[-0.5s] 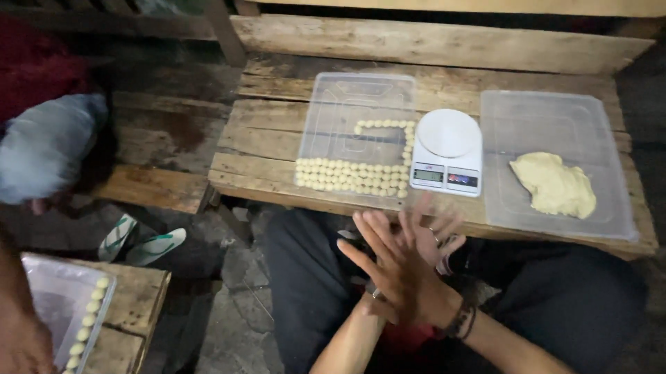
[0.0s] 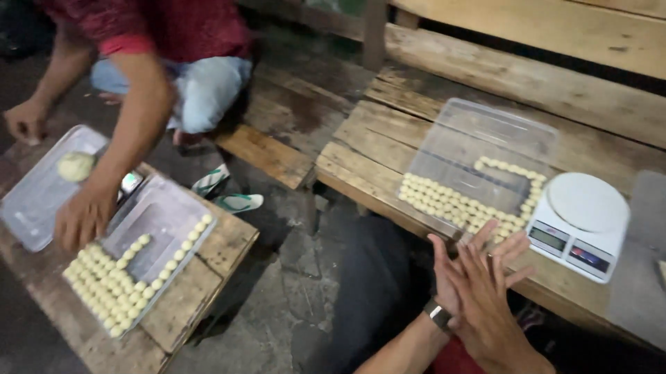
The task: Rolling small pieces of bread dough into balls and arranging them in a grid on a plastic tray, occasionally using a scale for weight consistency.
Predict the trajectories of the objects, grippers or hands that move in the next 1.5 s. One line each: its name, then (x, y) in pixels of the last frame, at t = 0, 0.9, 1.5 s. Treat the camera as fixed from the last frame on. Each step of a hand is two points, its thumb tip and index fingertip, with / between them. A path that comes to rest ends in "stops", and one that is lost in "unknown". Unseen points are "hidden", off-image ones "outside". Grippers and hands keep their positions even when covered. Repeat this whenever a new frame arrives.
left hand: (429, 236)/(497, 219) (488, 327)/(486, 318) (468, 334)/(461, 329)
right hand: (444, 318)/(439, 261) (534, 178)/(524, 182) (481, 176)/(475, 171)

